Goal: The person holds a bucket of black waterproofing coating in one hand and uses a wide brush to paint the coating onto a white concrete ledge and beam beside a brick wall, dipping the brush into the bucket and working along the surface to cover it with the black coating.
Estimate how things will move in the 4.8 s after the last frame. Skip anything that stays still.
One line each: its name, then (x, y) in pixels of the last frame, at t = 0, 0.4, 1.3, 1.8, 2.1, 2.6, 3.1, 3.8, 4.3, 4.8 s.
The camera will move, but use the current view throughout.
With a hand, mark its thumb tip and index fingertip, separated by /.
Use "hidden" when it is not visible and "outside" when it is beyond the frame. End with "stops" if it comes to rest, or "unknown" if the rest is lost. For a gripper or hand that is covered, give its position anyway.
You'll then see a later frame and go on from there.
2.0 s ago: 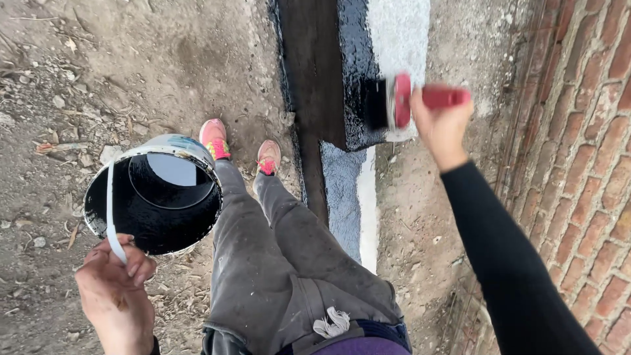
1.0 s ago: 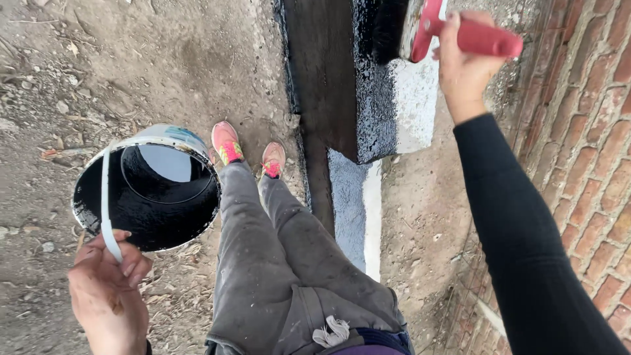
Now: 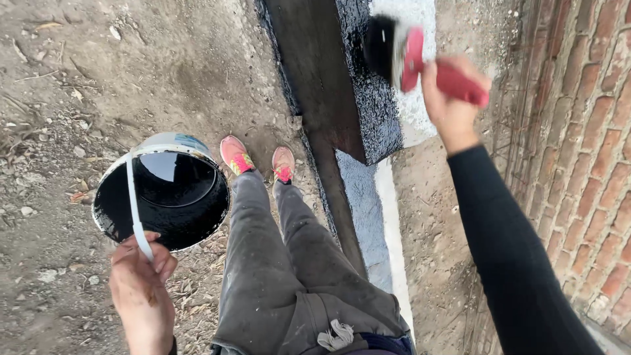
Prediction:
white bucket of black coating: (161, 192) (182, 183) (189, 170) (199, 170) (192, 175) (187, 171) (203, 172) (263, 159) (209, 113) (162, 118)
wide red-handled paintbrush: (419, 64) (437, 169) (407, 175) (404, 17) (394, 183) (379, 202) (239, 156) (454, 140) (410, 69) (401, 74)
left hand: (131, 252)/(151, 240) (158, 232)/(178, 225) (178, 225)/(198, 213) (192, 224)/(213, 213) (190, 224)/(210, 213) (201, 212)/(223, 204) (211, 218)/(234, 206) (246, 196)/(275, 185) (206, 159)/(232, 158) (157, 181)/(184, 176)
right hand: (430, 67)/(433, 65) (444, 158)/(447, 160) (416, 163)/(419, 164) (412, 21)/(421, 18) (403, 184)/(405, 179) (408, 204)/(402, 195) (236, 173)/(245, 156) (503, 125)/(481, 128) (423, 79)/(424, 72) (430, 67)/(427, 66)

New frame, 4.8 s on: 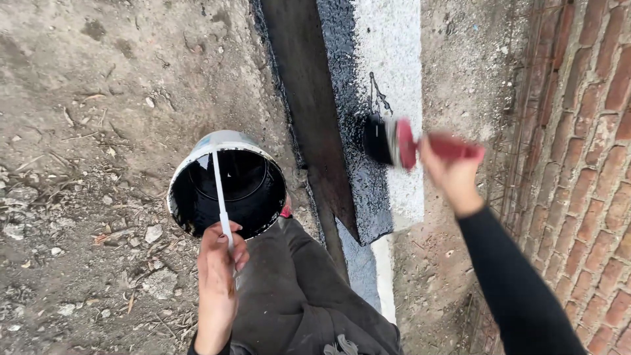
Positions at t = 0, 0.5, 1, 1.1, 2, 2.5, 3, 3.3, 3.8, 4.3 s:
white bucket of black coating: (227, 185) (219, 189) (215, 181) (212, 182) (214, 182) (215, 192) (212, 203) (213, 213) (219, 221) (206, 221)
wide red-handled paintbrush: (414, 145) (416, 207) (425, 42) (414, 9) (407, 17) (423, 237) (424, 65) (419, 215) (413, 124) (420, 253)
left hand: (221, 237)/(238, 230) (208, 242)/(225, 235) (202, 244)/(217, 236) (198, 245)/(213, 236) (198, 246)/(209, 235) (197, 246)/(211, 240) (187, 265)/(202, 253) (188, 267)/(204, 255) (188, 269)/(206, 261) (177, 273)/(193, 264)
right hand: (438, 142)/(436, 140) (425, 216)/(425, 210) (438, 32)/(449, 34) (436, 2)/outside (426, 10)/(437, 9) (433, 235)/(432, 230) (433, 71)/(436, 68) (425, 222)/(427, 216) (417, 128)/(424, 126) (423, 249)/(424, 244)

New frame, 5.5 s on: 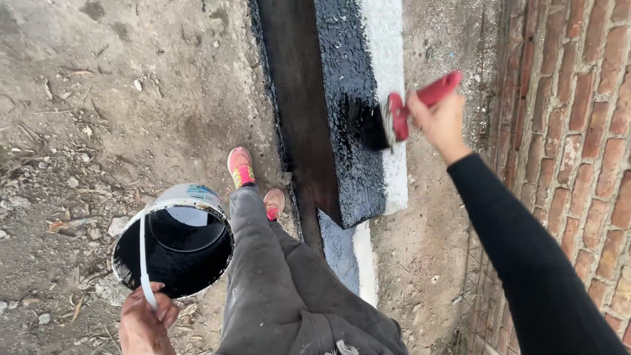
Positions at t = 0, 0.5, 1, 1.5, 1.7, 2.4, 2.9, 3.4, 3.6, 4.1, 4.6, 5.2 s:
white bucket of black coating: (174, 242) (159, 224) (149, 197) (155, 211) (153, 212) (165, 207) (164, 215) (159, 175) (171, 159) (196, 106) (202, 118) (236, 137)
wide red-handled paintbrush: (404, 113) (420, 132) (424, 75) (404, 172) (395, 79) (415, 87) (418, 141) (427, 31) (424, 126) (433, 104) (428, 140) (445, 222)
left hand: (135, 296)/(155, 288) (126, 285)/(146, 275) (118, 275)/(137, 265) (126, 274)/(146, 265) (123, 276)/(145, 266) (129, 270)/(146, 259) (129, 272)/(148, 263) (122, 246)/(143, 233) (126, 231)/(149, 218) (169, 157)/(188, 156) (184, 160)/(200, 161) (235, 181)/(250, 181)
right hand: (412, 92)/(412, 100) (428, 133)/(427, 131) (435, 58)/(449, 56) (409, 159)/(412, 159) (403, 73)/(411, 73) (422, 73)/(444, 65) (425, 136)/(428, 133) (434, 45)/(439, 42) (429, 135)/(434, 129) (442, 94)/(444, 95) (436, 145)/(436, 140) (453, 228)/(452, 221)

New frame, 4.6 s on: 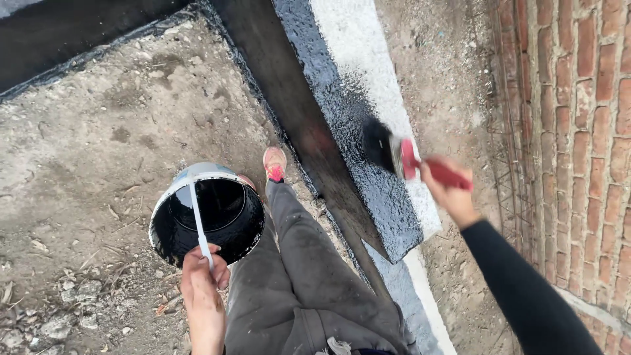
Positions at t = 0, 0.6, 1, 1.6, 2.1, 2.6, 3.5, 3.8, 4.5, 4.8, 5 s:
white bucket of black coating: (207, 217) (236, 228) (249, 261) (290, 280) (308, 270) (263, 212) (151, 185) (131, 176) (184, 189) (198, 194) (229, 201)
wide red-handled paintbrush: (414, 162) (448, 239) (328, 269) (319, 267) (420, 217) (400, 69) outside (373, 146) (246, 193) (275, 179) (352, 188)
left hand: (201, 257)/(215, 250) (244, 266)/(258, 257) (275, 297)/(280, 279) (315, 326)/(320, 303) (334, 306)/(340, 283) (293, 253)/(296, 233) (160, 234)/(174, 220) (145, 234)/(162, 214) (206, 241)/(229, 225) (227, 256)/(255, 226) (261, 250)/(284, 222)
right hand: (422, 164)/(422, 160) (456, 244)/(455, 236) (334, 267)/(336, 259) (321, 276)/(325, 267) (464, 199)/(449, 201) (415, 62)/(416, 57) outside (379, 147)/(380, 141) (242, 194)/(249, 185) (279, 179)/(283, 172) (380, 173)/(372, 171)

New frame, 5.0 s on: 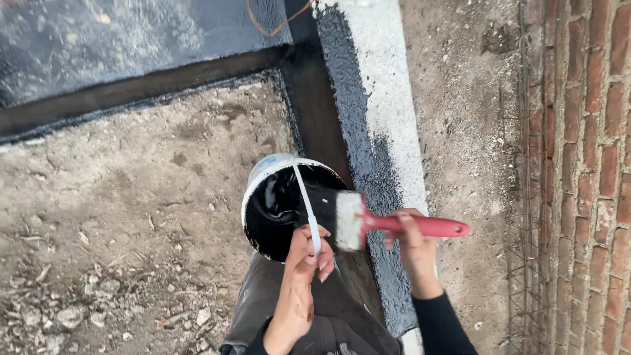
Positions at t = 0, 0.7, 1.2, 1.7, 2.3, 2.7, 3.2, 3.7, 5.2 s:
white bucket of black coating: (294, 208) (283, 138) (261, 148) (246, 151) (207, 157) (184, 143) (194, 129) (189, 167) (189, 166)
wide red-handled paintbrush: (377, 223) (421, 101) (418, 142) (411, 125) (404, 67) outside outside outside outside
left hand: (312, 247)/(327, 233) (298, 180)/(310, 176) (265, 191)/(276, 184) (229, 203)/(242, 193) (199, 207)/(205, 193) (180, 198)/(188, 189) (186, 190)/(195, 180) (192, 213)/(197, 206) (174, 222)/(186, 215)
right hand: (402, 215)/(395, 213) (436, 106)/(437, 102) (427, 141)/(429, 138) (416, 129)/(419, 125) (407, 58)/(413, 56) outside outside outside outside

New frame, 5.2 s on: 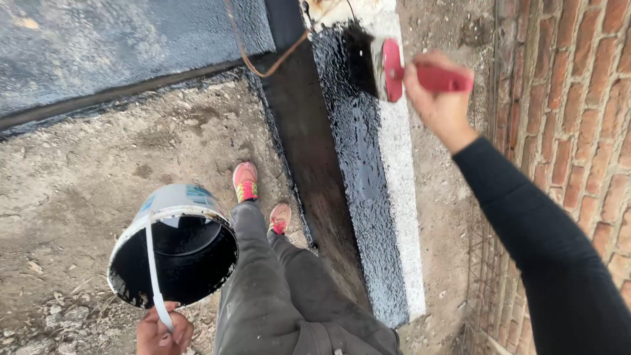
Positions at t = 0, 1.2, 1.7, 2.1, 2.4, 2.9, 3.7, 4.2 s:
white bucket of black coating: (173, 247) (202, 256) (183, 230) (212, 232) (198, 247) (174, 234) (179, 235) (180, 231)
wide red-handled paintbrush: (402, 73) (400, 132) (416, 287) (420, 108) (420, 41) (435, 63) (427, 69) (427, 195)
left hand: (162, 321)/(174, 306) (197, 337)/(198, 312) (175, 308)/(176, 288) (200, 315)/(202, 293) (196, 321)/(196, 299) (175, 319)/(177, 296) (168, 313)/(178, 296) (166, 324)/(164, 297)
right hand: (409, 71)/(412, 69) (404, 134)/(409, 133) (420, 286)/(420, 283) (428, 96)/(457, 86) (433, 34)/(450, 24) (445, 59)/(449, 55) (434, 63)/(439, 58) (431, 190)/(433, 188)

